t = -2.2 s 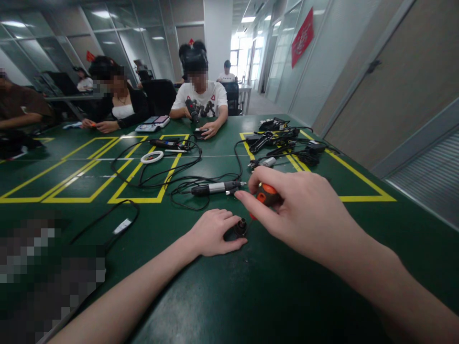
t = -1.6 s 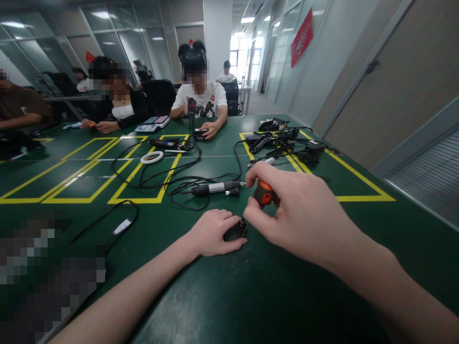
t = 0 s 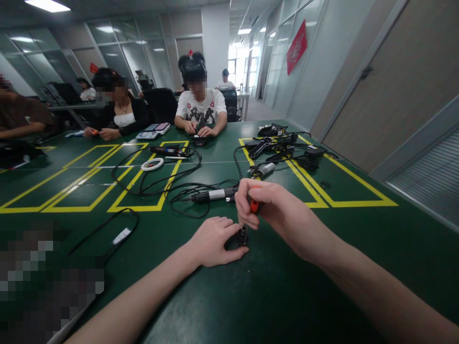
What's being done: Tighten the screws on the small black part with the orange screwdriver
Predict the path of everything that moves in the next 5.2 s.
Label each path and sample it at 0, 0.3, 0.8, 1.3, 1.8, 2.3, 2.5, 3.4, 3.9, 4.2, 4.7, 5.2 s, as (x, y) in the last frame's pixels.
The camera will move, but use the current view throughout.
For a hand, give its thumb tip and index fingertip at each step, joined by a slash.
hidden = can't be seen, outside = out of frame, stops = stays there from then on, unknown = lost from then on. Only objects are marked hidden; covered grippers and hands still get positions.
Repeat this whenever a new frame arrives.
orange and black screwdriver: (254, 202) (254, 202) (259, 192) (255, 203) (258, 200) (261, 199) (266, 199) (268, 200) (266, 203) (260, 202) (261, 199) (255, 209)
right hand: (244, 192)/(250, 212) (247, 197)/(251, 203) (257, 179)/(256, 193) (251, 182)/(249, 202) (252, 179)/(254, 201) (253, 177)/(256, 203) (260, 174)/(259, 202) (259, 172)/(262, 205) (259, 177)/(258, 204) (251, 176)/(256, 213) (251, 178)/(258, 207) (248, 187)/(251, 211)

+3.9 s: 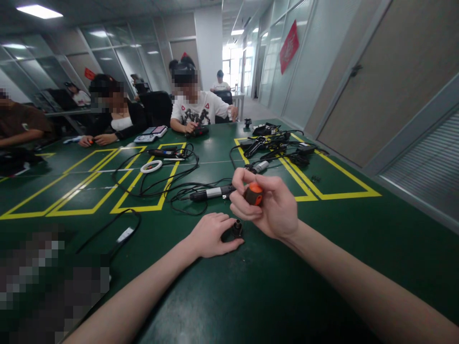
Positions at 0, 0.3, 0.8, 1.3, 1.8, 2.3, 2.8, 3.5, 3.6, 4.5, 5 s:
orange and black screwdriver: (253, 195) (248, 195) (249, 192) (243, 201) (244, 194) (243, 197) (244, 200) (246, 195) (249, 194) (253, 188) (257, 195)
right hand: (246, 173)/(247, 197) (239, 173)/(245, 205) (239, 174)/(247, 200) (236, 182)/(241, 203) (241, 174)/(242, 194) (240, 177)/(241, 198) (243, 176)/(242, 196) (243, 167)/(243, 203) (247, 165)/(246, 205) (249, 160)/(249, 196) (250, 162)/(254, 206)

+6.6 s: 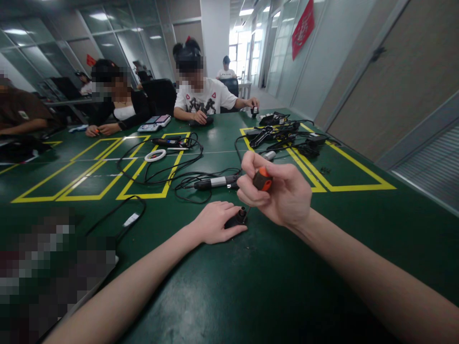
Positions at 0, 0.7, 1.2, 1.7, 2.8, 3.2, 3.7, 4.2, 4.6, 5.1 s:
right hand: (259, 158)/(260, 180) (259, 154)/(260, 178) (256, 155)/(255, 178) (256, 152)/(257, 178) (255, 157)/(255, 189) (252, 147)/(260, 188) (253, 147)/(262, 191) (255, 147)/(264, 196) (253, 145)/(261, 187) (258, 140)/(258, 182)

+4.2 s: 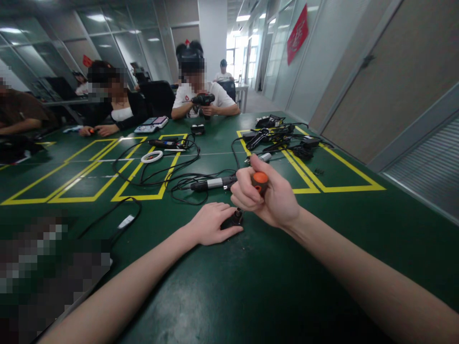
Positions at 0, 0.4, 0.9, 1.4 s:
right hand: (249, 149)/(258, 196) (247, 147)/(255, 187) (251, 142)/(252, 183) (257, 143)/(254, 187)

